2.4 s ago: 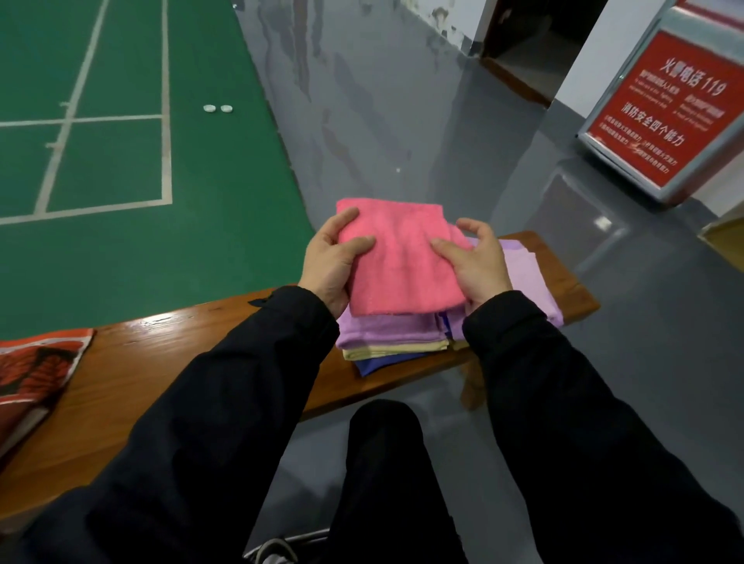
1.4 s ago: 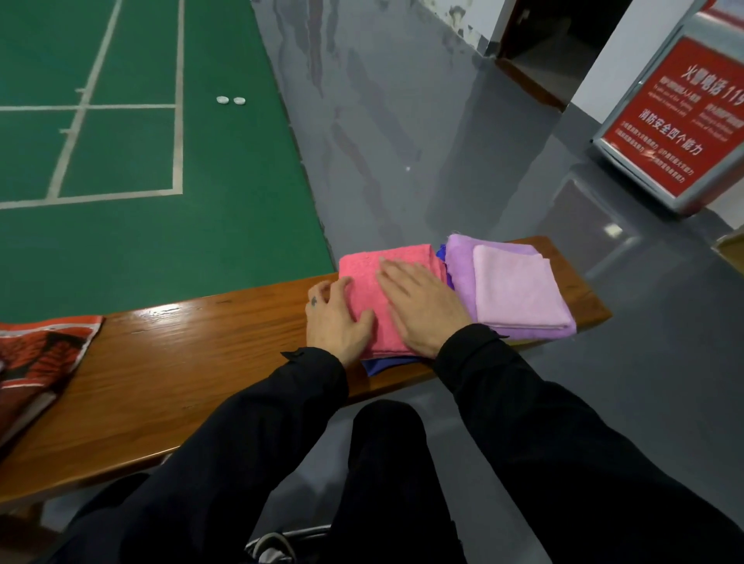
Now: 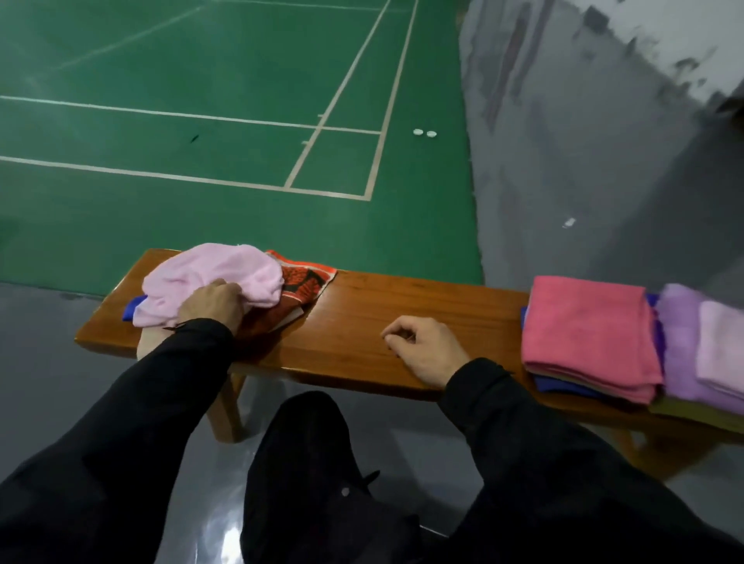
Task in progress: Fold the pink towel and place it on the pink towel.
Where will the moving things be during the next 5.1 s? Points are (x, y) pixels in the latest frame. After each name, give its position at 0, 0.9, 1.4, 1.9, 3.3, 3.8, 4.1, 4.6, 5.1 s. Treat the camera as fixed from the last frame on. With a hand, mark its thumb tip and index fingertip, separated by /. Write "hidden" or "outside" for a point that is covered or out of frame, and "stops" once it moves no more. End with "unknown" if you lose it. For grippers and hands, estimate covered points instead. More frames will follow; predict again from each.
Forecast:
light pink towel: (215, 277) (403, 260) (486, 303) (458, 328) hidden hidden hidden (459, 303) (428, 325)
left hand: (234, 295)/(229, 296) (425, 164)/(423, 199) (458, 304)/(477, 327) (460, 270)/(475, 288) unknown
right hand: (388, 335)/(382, 339) (444, 241)/(425, 240) (551, 159)/(522, 169) (499, 311)/(449, 331) unknown

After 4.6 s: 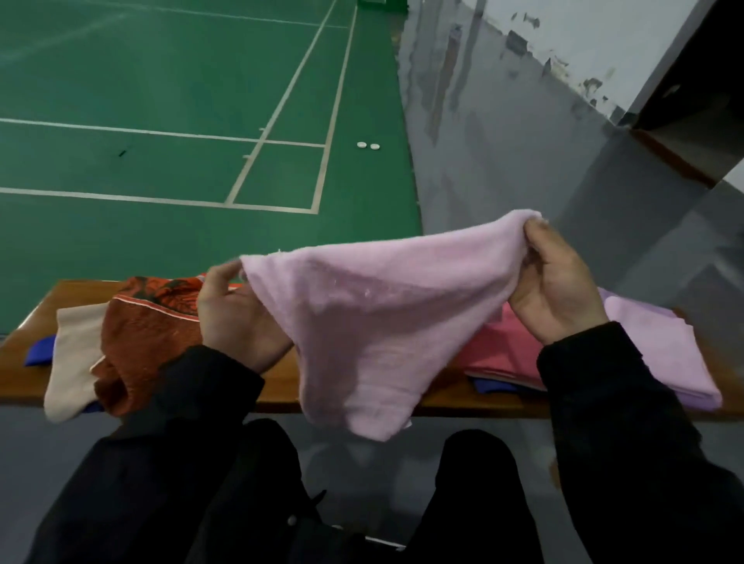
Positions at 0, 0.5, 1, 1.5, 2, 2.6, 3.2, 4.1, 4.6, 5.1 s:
light pink towel: (384, 320) (357, 343) (361, 304) (387, 268) (378, 273) (374, 268) (356, 342) (357, 359) (360, 372) (365, 324)
left hand: (254, 256)/(295, 257) (278, 233)/(306, 244) (269, 236)/(279, 243) (279, 212)/(296, 194) (257, 181)/(271, 182) (245, 147)/(252, 157) (268, 391)/(261, 399) (256, 404)/(247, 417) (267, 423)/(265, 436) (276, 285)/(279, 299)
right hand: (528, 218)/(517, 218) (437, 291)/(395, 302) (461, 247)/(451, 240) (522, 188)/(501, 168) (527, 196)/(518, 191) (491, 160)/(490, 159) (469, 384)/(464, 366) (453, 419)/(450, 410) (457, 415)/(460, 412) (450, 280)/(454, 280)

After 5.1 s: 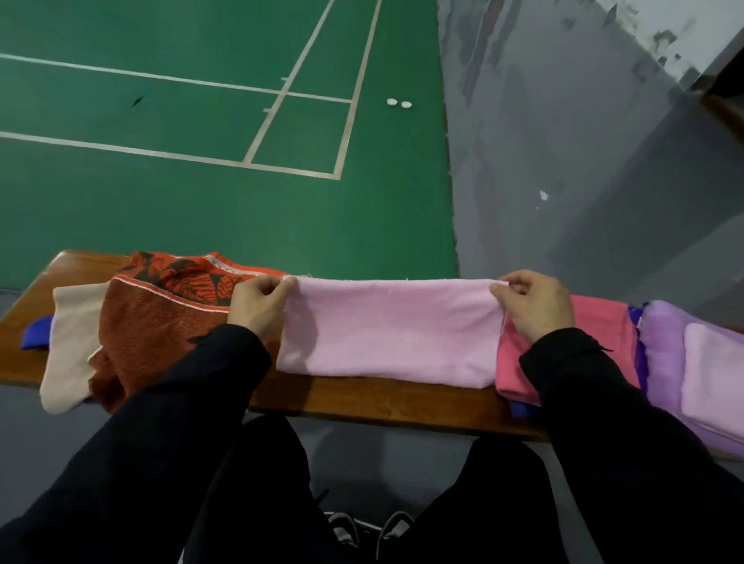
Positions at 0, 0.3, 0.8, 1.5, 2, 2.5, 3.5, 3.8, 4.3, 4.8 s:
light pink towel: (391, 330) (389, 331) (386, 329) (382, 346) (369, 346) (369, 348) (372, 347) (370, 342) (367, 345) (367, 330)
left hand: (292, 278)/(295, 294) (299, 273)/(294, 279) (297, 360)/(298, 354) (268, 283)/(266, 268) (305, 383)/(298, 379) (289, 375)/(291, 368) (297, 372)/(298, 369) (291, 362)/(288, 361) (297, 378)/(304, 352) (266, 253)/(273, 245)
right hand: (495, 286)/(499, 285) (490, 283)/(492, 275) (481, 386)/(479, 374) (490, 291)/(481, 274) (442, 375)/(439, 366) (456, 389)/(457, 385) (363, 410)/(372, 372) (363, 366)/(367, 365) (410, 371)/(401, 357) (474, 258)/(467, 245)

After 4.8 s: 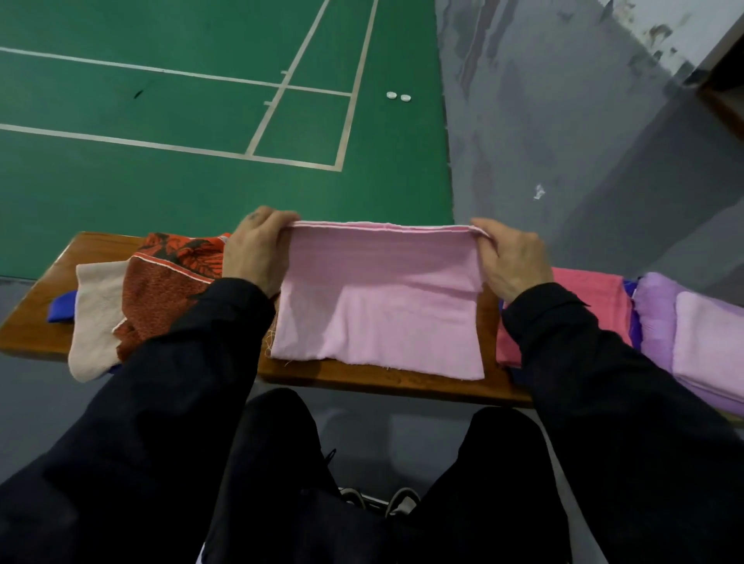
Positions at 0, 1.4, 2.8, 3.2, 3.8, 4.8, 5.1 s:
light pink towel: (379, 300) (377, 321) (383, 323) (424, 326) (451, 325) (563, 303) (583, 314)
left hand: (283, 227)/(289, 220) (366, 312)/(362, 291) (310, 301)/(290, 307) (380, 266)/(375, 258) (465, 318)/(461, 320) (597, 276)/(587, 258) (606, 278)/(594, 256)
right hand: (480, 231)/(472, 220) (400, 311)/(405, 280) (433, 344)/(437, 318) (478, 351)/(481, 323) (535, 377)/(535, 349) (565, 302)/(522, 297) (595, 316)/(557, 309)

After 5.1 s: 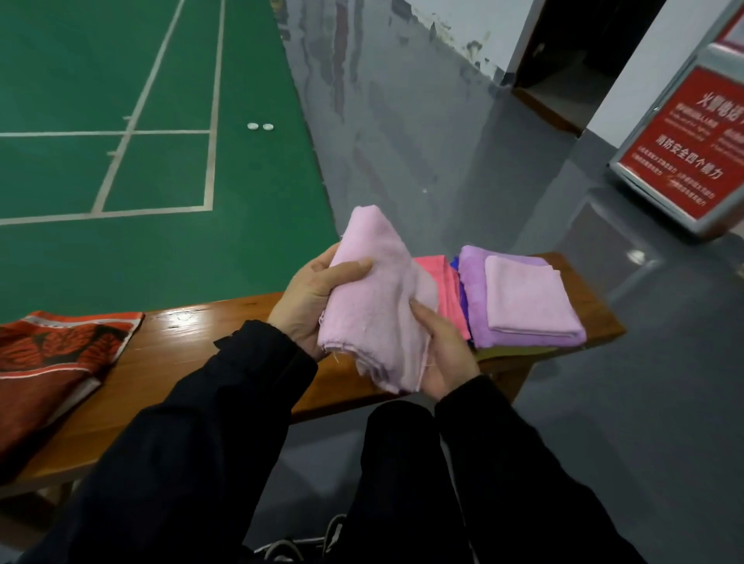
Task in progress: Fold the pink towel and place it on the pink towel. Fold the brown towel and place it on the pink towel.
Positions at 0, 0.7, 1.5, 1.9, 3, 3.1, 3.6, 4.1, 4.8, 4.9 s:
light pink towel: (374, 302) (414, 296) (418, 303) stops
brown towel with orange leaf border: (49, 370) (49, 370) outside outside outside outside (38, 307) (181, 369) (186, 385) (186, 376)
left hand: (377, 267)/(378, 248) (375, 305)/(359, 287) outside outside outside outside outside (106, 344)/(108, 345) (90, 372)/(104, 356) (69, 354)/(80, 338)
right hand: (403, 299)/(380, 301) (399, 296)/(394, 288) (193, 368)/(187, 378) (189, 390)/(182, 398) (193, 384)/(185, 388) (190, 381)/(182, 384) (174, 307)/(163, 308) (271, 267)/(274, 281) (309, 277)/(299, 288) (313, 260)/(301, 271)

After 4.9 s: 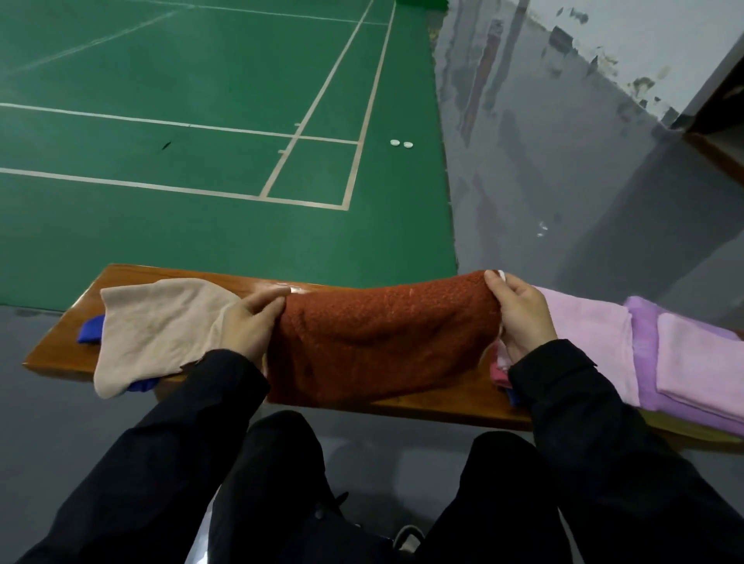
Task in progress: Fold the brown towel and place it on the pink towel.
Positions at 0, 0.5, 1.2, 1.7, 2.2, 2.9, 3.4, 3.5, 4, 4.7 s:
brown towel with orange leaf border: (381, 343) (370, 328) (370, 349) (370, 356) (368, 360) (363, 359) (364, 353) (365, 353) (371, 360) (358, 330)
left hand: (284, 302)/(291, 292) (271, 264)/(275, 251) (296, 349)/(290, 342) (285, 378)/(280, 368) (278, 355)/(272, 365) (315, 368)/(294, 338) (362, 346)/(349, 313) (356, 341)/(334, 306) (321, 308)/(317, 277) (315, 260)/(304, 254)
right hand: (487, 273)/(472, 280) (465, 271)/(451, 280) (441, 342)/(446, 314) (453, 377)/(454, 360) (455, 372)/(451, 368) (383, 387)/(384, 352) (369, 333)/(372, 307) (377, 332)/(386, 306) (415, 310)/(425, 280) (421, 281)/(425, 270)

